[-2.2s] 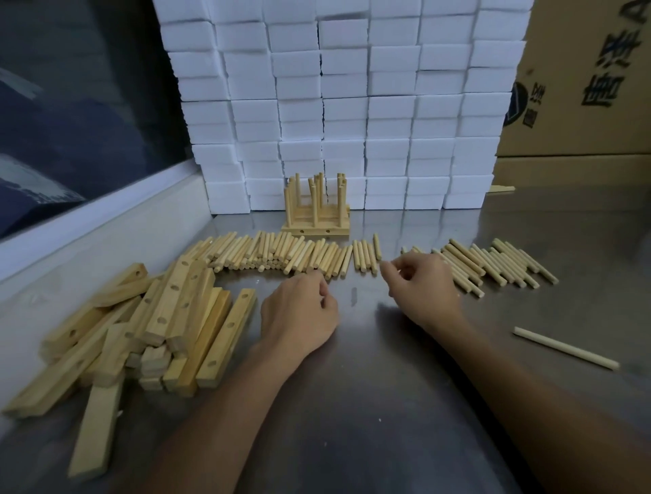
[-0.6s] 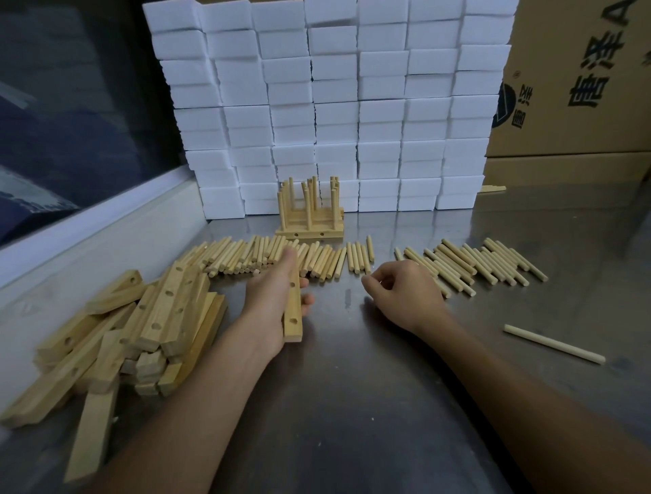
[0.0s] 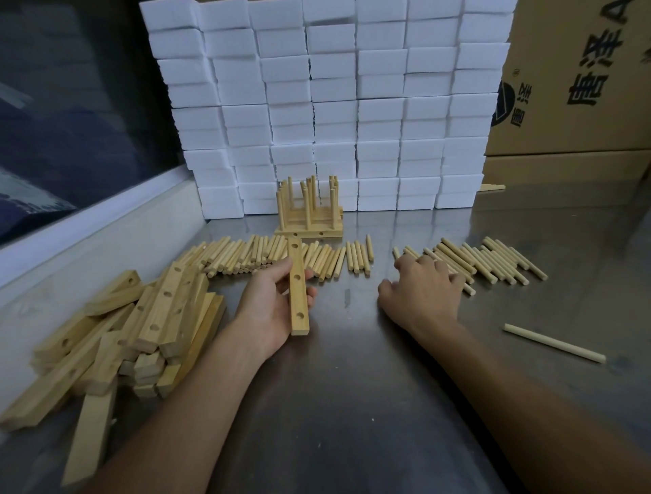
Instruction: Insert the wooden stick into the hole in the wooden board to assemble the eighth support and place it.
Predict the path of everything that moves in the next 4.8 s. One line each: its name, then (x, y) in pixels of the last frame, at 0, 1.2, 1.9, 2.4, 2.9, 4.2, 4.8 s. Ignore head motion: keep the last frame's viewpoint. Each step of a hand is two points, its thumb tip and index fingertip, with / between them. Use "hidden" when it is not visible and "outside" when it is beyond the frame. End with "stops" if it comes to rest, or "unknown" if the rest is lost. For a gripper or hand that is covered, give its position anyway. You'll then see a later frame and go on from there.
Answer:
wooden board with three holes: (298, 286) (293, 290) (307, 293) (315, 293) (315, 290) (320, 268) (311, 278)
round wooden stick: (397, 255) (343, 266) (352, 260) (388, 248) (348, 260) (379, 253) (320, 220)
left hand: (294, 259)/(310, 263) (315, 267)/(316, 266) (334, 271)/(334, 271) (325, 257)/(340, 262) (329, 260)/(343, 252) (331, 269)/(324, 274) (319, 275)/(331, 281)
right hand: (389, 276)/(399, 266) (369, 260)/(358, 258) (375, 236)/(356, 245) (385, 236)/(368, 246) (339, 254)/(334, 250) (377, 247)/(371, 245) (398, 272)/(403, 259)

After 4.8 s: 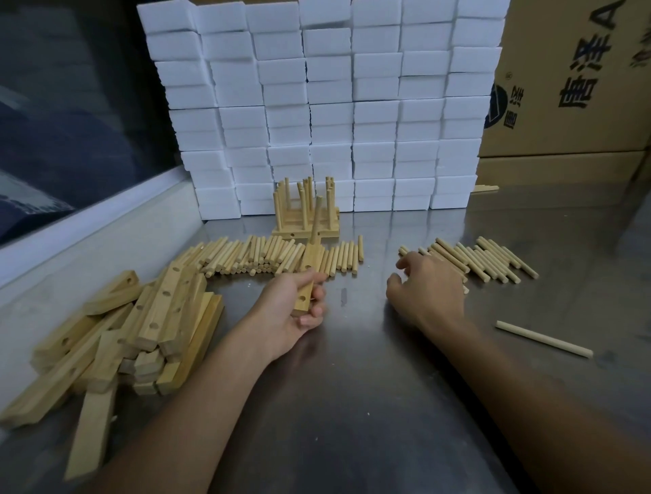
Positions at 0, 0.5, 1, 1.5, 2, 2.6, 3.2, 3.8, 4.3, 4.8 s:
wooden board with three holes: (308, 277) (302, 278) (303, 277) (303, 276) (316, 275) (324, 274) (330, 274) (310, 277) stops
round wooden stick: (316, 220) (308, 218) (309, 218) (312, 218) (332, 217) (347, 223) (359, 230) (325, 223) stops
round wooden stick: (406, 253) (404, 255) (397, 262) (386, 254) (366, 248) (356, 258) (353, 255) (324, 247) stops
left hand: (315, 274)/(327, 280) (311, 274)/(324, 278) (319, 281)/(324, 276) (318, 280)/(325, 275) (328, 282)/(337, 276) (336, 286)/(344, 280) (339, 288)/(346, 285) (306, 275)/(328, 279) stops
right hand: (393, 271)/(398, 259) (403, 281)/(404, 275) (400, 277)/(394, 253) (378, 252)/(376, 249) (375, 238)/(359, 247) (360, 247)/(352, 257) (345, 249)/(350, 257) (395, 270)/(404, 261) (413, 277)/(413, 270) (382, 249)/(387, 257)

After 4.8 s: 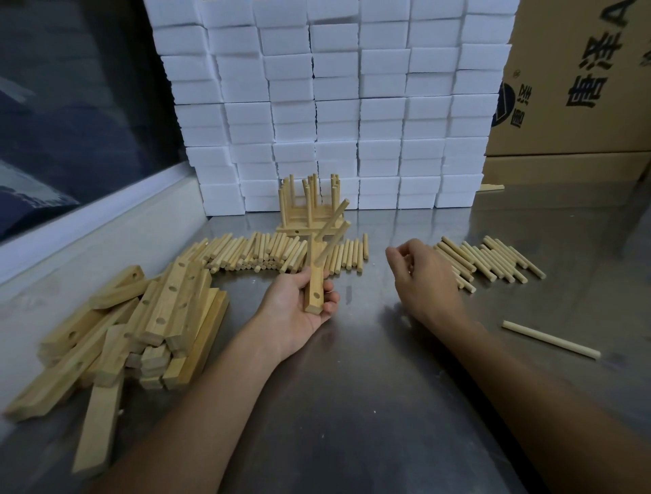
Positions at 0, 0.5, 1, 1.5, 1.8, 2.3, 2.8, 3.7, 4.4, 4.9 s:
wooden board with three holes: (315, 274) (307, 272) (301, 274) (299, 274) (300, 276) (302, 275) (300, 278) (298, 266) (317, 268) (324, 223)
round wooden stick: (333, 219) (320, 213) (307, 215) (302, 217) (305, 217) (312, 217) (306, 219) (280, 222) (293, 229) (304, 197)
round wooden stick: (332, 242) (319, 237) (313, 235) (308, 236) (311, 237) (317, 243) (312, 243) (312, 233) (330, 236) (331, 198)
round wooden stick: (408, 261) (384, 253) (378, 256) (338, 267) (331, 274) (323, 274) (323, 273) (350, 245) (366, 242) (363, 197)
left hand: (313, 272)/(333, 275) (305, 264)/(321, 272) (293, 256)/(314, 276) (291, 255)/(312, 276) (293, 253)/(316, 276) (295, 253)/(323, 275) (292, 255)/(326, 267) (302, 258)/(325, 260) (292, 263)/(278, 251) (297, 276)/(293, 281)
right hand: (388, 247)/(392, 255) (382, 255)/(380, 244) (367, 248)/(356, 259) (345, 251)/(342, 240) (355, 247)/(341, 245) (337, 244)/(328, 238) (320, 250)/(339, 262) (332, 270)/(339, 276) (364, 273)/(362, 268) (371, 223)/(363, 222)

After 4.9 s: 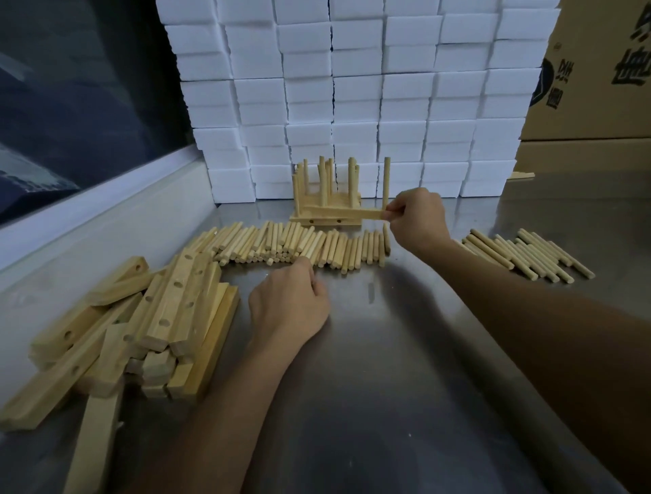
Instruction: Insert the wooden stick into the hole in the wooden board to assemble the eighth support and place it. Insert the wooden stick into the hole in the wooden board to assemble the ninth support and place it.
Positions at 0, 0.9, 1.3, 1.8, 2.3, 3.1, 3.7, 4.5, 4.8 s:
wooden board with three holes: (344, 213) (327, 223) stops
round wooden stick: (322, 183) (297, 197) stops
round wooden stick: (352, 184) (324, 198) stops
round wooden stick: (387, 184) (354, 195) (359, 198) stops
wooden board with three holes: (170, 303) (170, 303) (170, 303) (170, 303) (170, 303) (202, 278) (318, 336) (348, 300) (334, 297)
left hand: (315, 271)/(310, 276) (315, 271)/(311, 274) (315, 273)/(310, 278) (315, 276)/(310, 284) (275, 248)/(262, 243) (239, 261)/(253, 247) (331, 250)/(331, 236) (369, 263)/(368, 262) (344, 265)/(346, 266)
right hand: (395, 213)/(386, 212) (357, 221)/(359, 223) (375, 214)/(368, 221) (411, 249)/(405, 253) (400, 253)/(394, 255) (401, 254)/(394, 255) (392, 255)/(385, 256) (359, 264)/(366, 244) (383, 257)/(380, 260)

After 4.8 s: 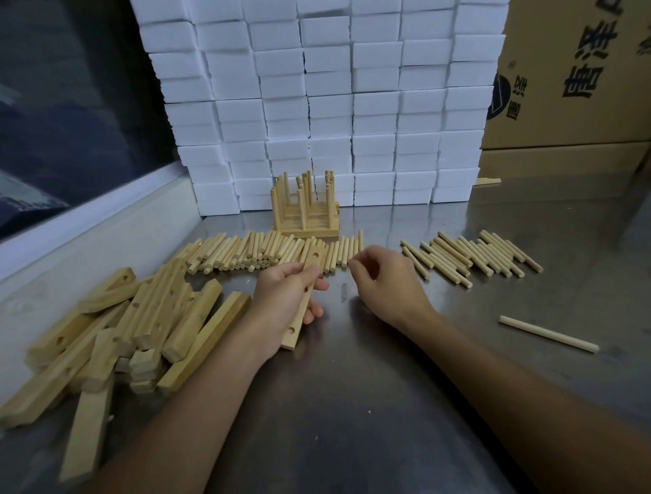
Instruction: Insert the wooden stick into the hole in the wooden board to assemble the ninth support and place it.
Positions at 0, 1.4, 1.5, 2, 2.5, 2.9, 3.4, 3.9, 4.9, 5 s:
wooden board with three holes: (304, 295) (306, 296) (306, 297) (304, 294) (307, 270) (311, 266) (315, 269) (317, 266) (300, 285) (298, 285)
round wooden stick: (416, 264) (379, 269) (378, 271) (362, 262) (341, 249) (339, 254) (341, 260) (344, 258) (330, 230) (327, 228)
left hand: (317, 267)/(319, 269) (319, 267)/(321, 269) (318, 266)/(320, 267) (317, 263)/(314, 260) (326, 253)/(330, 244) (327, 259)/(323, 237) (325, 267)/(317, 241) (324, 269)/(321, 243) (301, 263)/(306, 255) (299, 262)/(304, 255)
right hand: (352, 259)/(351, 262) (389, 277)/(390, 274) (392, 280)/(392, 275) (367, 244)/(375, 270) (344, 252)/(340, 259) (342, 258)/(341, 268) (355, 279)/(352, 278) (353, 255)/(342, 277) (410, 259)/(421, 257) (409, 260)/(421, 260)

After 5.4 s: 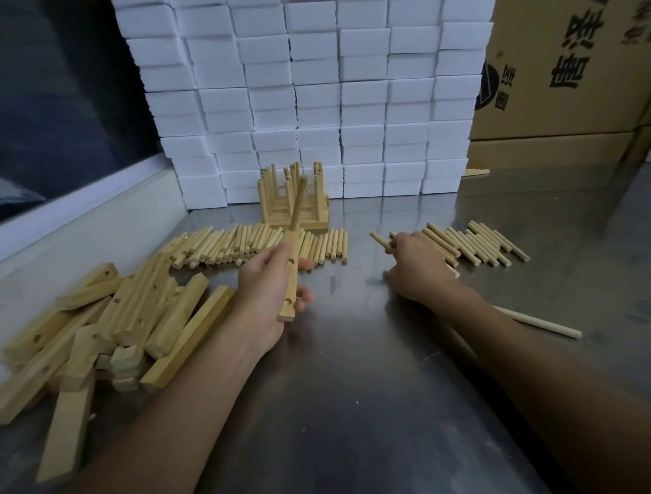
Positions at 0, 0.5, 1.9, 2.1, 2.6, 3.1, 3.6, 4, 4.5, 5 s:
wooden board with three holes: (291, 274) (293, 267) (315, 260) (315, 259) (317, 265) (300, 265) (301, 266) (298, 260) (290, 261) (288, 265)
round wooden stick: (299, 204) (303, 198) (345, 211) (345, 211) (351, 219) (330, 213) (332, 215) (323, 206) (312, 202) (296, 198)
round wooden stick: (384, 243) (394, 251) (342, 242) (339, 244) (349, 243) (324, 236) (327, 239) (319, 231) (308, 229) (294, 226)
round wooden stick: hidden hidden hidden hidden (405, 245) (397, 250) (392, 254) (375, 254) (372, 258) (362, 223)
left hand: (288, 243)/(301, 248) (291, 251)/(303, 255) (319, 264)/(330, 261) (319, 264)/(331, 263) (305, 258)/(327, 261) (294, 262)/(309, 267) (295, 259)/(312, 264) (291, 257)/(307, 265) (288, 258)/(304, 254) (288, 255)/(306, 260)
right hand: (392, 263)/(391, 252) (367, 228)/(393, 266) (330, 242)/(331, 250) (326, 242)/(333, 253) (339, 240)/(337, 250) (368, 251)/(384, 236) (393, 255)/(407, 267) (382, 271)/(380, 256) (345, 243)/(358, 259) (363, 220)/(349, 232)

